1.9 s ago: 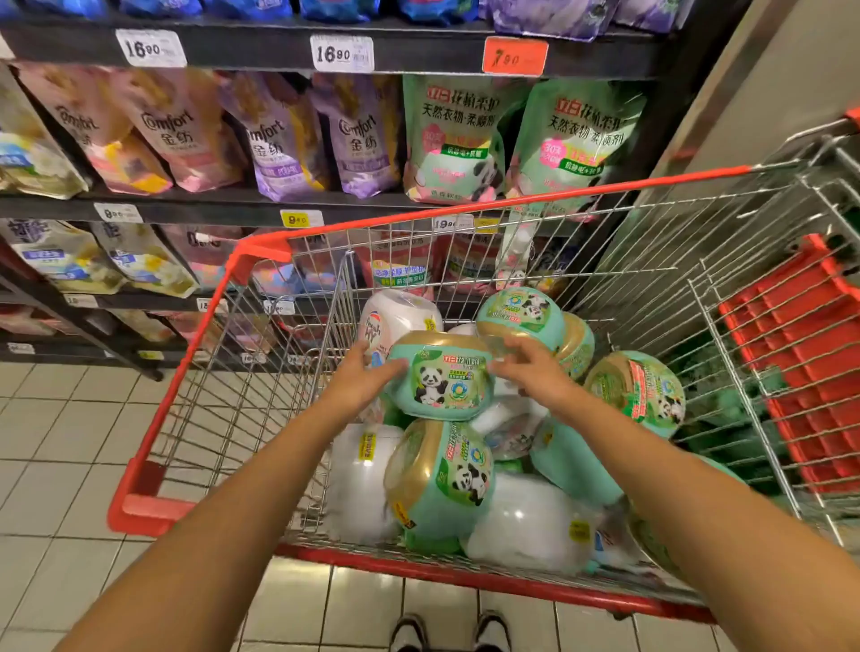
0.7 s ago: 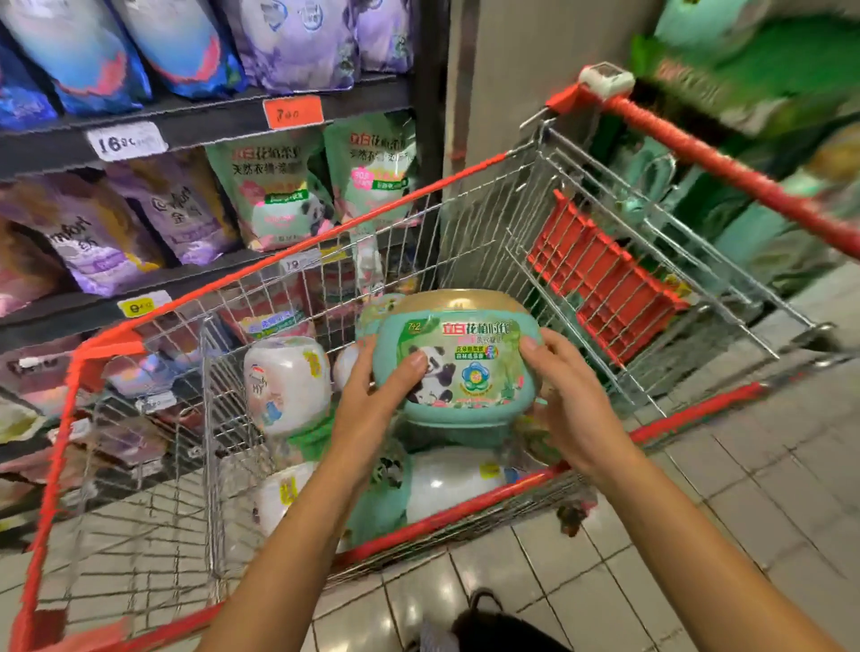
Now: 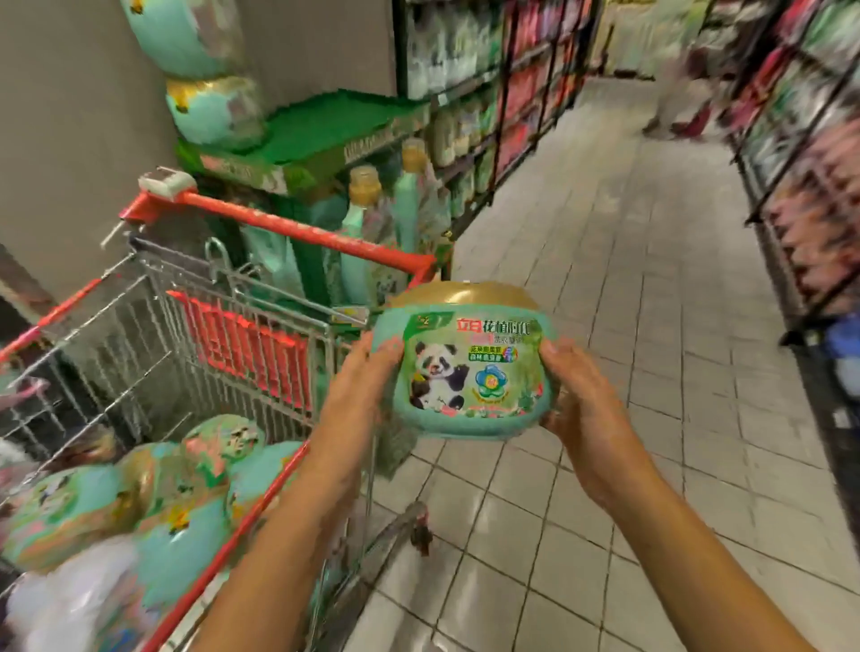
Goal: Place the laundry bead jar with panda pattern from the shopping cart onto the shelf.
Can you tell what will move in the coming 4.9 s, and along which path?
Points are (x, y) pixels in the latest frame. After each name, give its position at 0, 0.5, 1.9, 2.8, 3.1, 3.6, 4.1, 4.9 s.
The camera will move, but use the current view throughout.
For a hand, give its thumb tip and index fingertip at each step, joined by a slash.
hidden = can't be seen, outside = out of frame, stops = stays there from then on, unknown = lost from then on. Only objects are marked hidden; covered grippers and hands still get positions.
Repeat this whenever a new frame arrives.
mint panda laundry bead jar with gold lid: (464, 360) (604, 243) (382, 81) (305, 91) (299, 88) stops
left hand: (407, 348)/(423, 330) (566, 229)/(565, 232) (373, 73)/(357, 76) (306, 106)/(264, 87) (296, 102)/(263, 88) (294, 95)/(260, 86) (284, 96)/(266, 93) (446, 243)/(442, 233)
right hand: (550, 346)/(529, 341) (672, 225)/(637, 233) (405, 62)/(378, 67) (334, 91)/(308, 65) (324, 92)/(309, 66) (322, 91)/(313, 68) (324, 82)/(319, 62) (435, 196)/(445, 194)

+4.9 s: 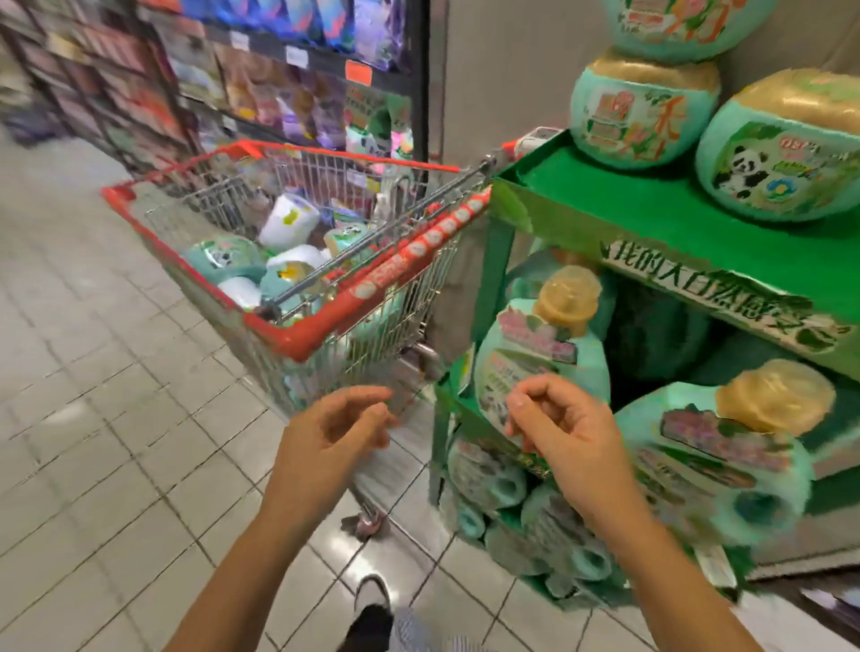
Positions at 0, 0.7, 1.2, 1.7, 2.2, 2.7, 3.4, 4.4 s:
mint panda laundry bead jar with gold lid: (224, 261) (224, 261) (224, 261) (224, 261) (220, 266) (226, 232) (157, 135) (173, 323)
left hand: (379, 410)/(393, 399) outside outside (174, 208)/(175, 209) (203, 267)/(201, 271) (205, 213)/(212, 218) (107, 98)/(146, 106) outside/(237, 166)
right hand: (506, 398)/(503, 414) outside (106, 158)/(93, 160) (223, 217)/(233, 217) (215, 250)/(246, 248) (235, 221)/(260, 227) (160, 112)/(190, 116) (6, 400)/(202, 352)

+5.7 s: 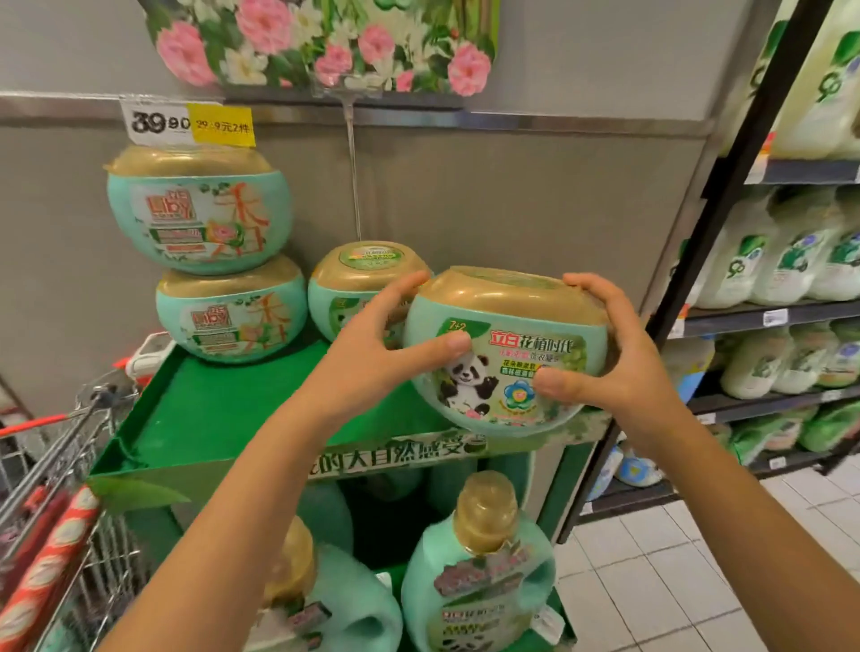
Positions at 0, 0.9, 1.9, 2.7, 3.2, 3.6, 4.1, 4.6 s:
mint panda laundry bead jar with gold lid: (363, 289) (384, 293) (380, 295) (373, 294) (372, 296) (373, 302) (373, 302) hidden
mint panda laundry bead jar with gold lid: (505, 351) (501, 280) (497, 283) (488, 284) (479, 299) (479, 299) (479, 299) hidden
left hand: (456, 330)/(427, 263) (393, 317)/(367, 254) (389, 315)/(362, 257) (379, 314)/(351, 257) (369, 308)/(350, 258) (305, 371)/(311, 362) outside unknown
right hand: (544, 378)/(565, 278) (525, 314)/(526, 240) (522, 310)/(534, 254) (513, 314)/(525, 260) (526, 297)/(559, 253) (499, 328)/(493, 322) outside outside

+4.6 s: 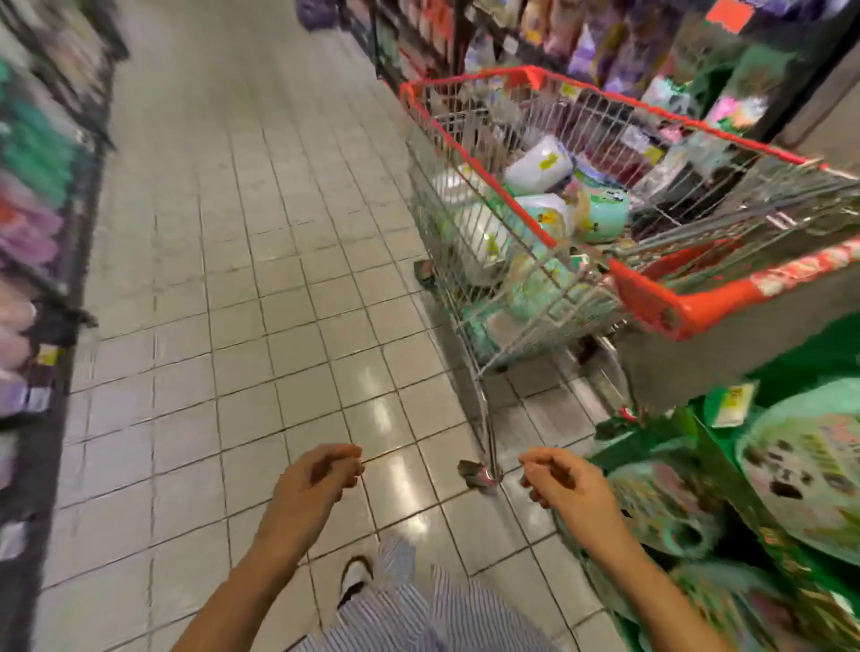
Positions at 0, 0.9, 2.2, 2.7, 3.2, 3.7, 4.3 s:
mint panda laundry bead jar with gold lid: hidden (485, 181) (526, 280) (566, 241) (600, 201) (588, 150) (616, 113)
mint panda laundry bead jar with gold lid: (542, 226) (542, 226) (541, 226) (538, 218) (532, 191) stops
left hand: (344, 457)/(356, 450) (339, 166)/(348, 158) (525, 243)/(558, 224) (526, 230)/(558, 215) (549, 167)/(594, 144) (573, 82)/(592, 132) (603, 89)/(622, 94)
right hand: (517, 466)/(509, 463) (433, 164)/(427, 147) (505, 258)/(566, 264) (574, 196)/(609, 228) (631, 163)/(613, 182) (603, 128)/(622, 163) (586, 95)/(658, 87)

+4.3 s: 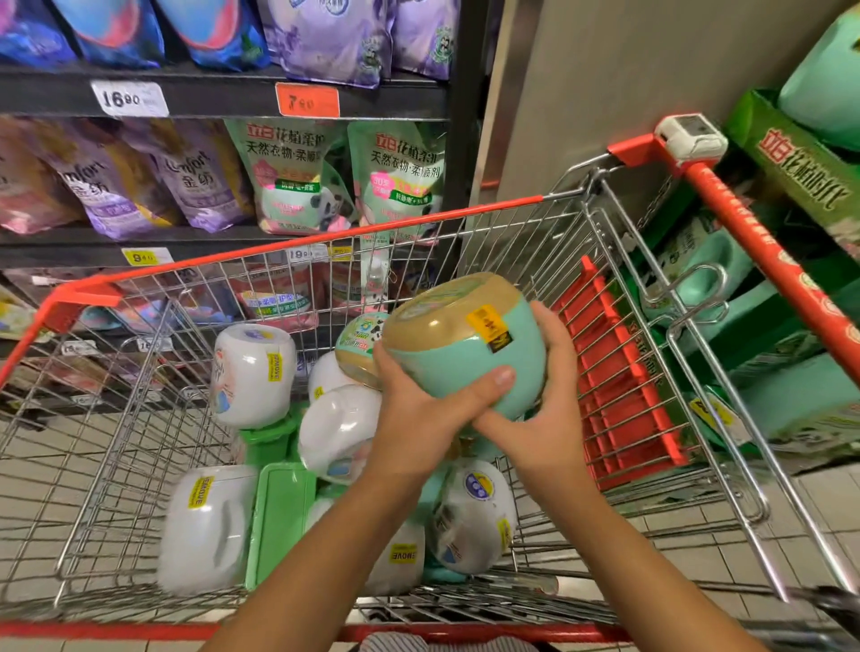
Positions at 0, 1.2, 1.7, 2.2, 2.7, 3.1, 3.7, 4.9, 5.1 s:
mint panda laundry bead jar with gold lid: (464, 350) (748, 339) outside outside outside outside outside outside outside
left hand: (507, 391)/(443, 325) (730, 362)/(673, 220) outside outside outside outside outside (427, 299)/(449, 295) (388, 357)/(396, 353)
right hand: (463, 401)/(523, 309) (858, 418)/outside outside outside outside outside outside (555, 277)/(547, 288) (483, 342)/(483, 351)

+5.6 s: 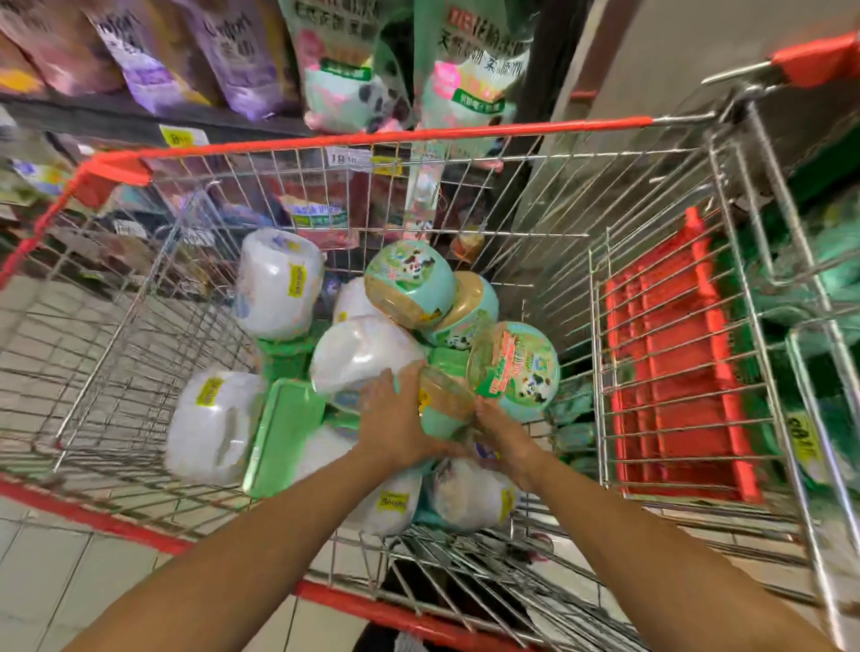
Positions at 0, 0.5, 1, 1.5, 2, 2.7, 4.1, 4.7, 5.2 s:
mint panda laundry bead jar with gold lid: (433, 403) (432, 408) (465, 379) outside hidden hidden outside outside hidden
left hand: (465, 448)/(419, 363) (434, 401)/(401, 342) (413, 346)/(414, 305) outside unknown
right hand: (474, 402)/(464, 408) (478, 366)/(456, 374) (562, 325)/(513, 327) outside unknown

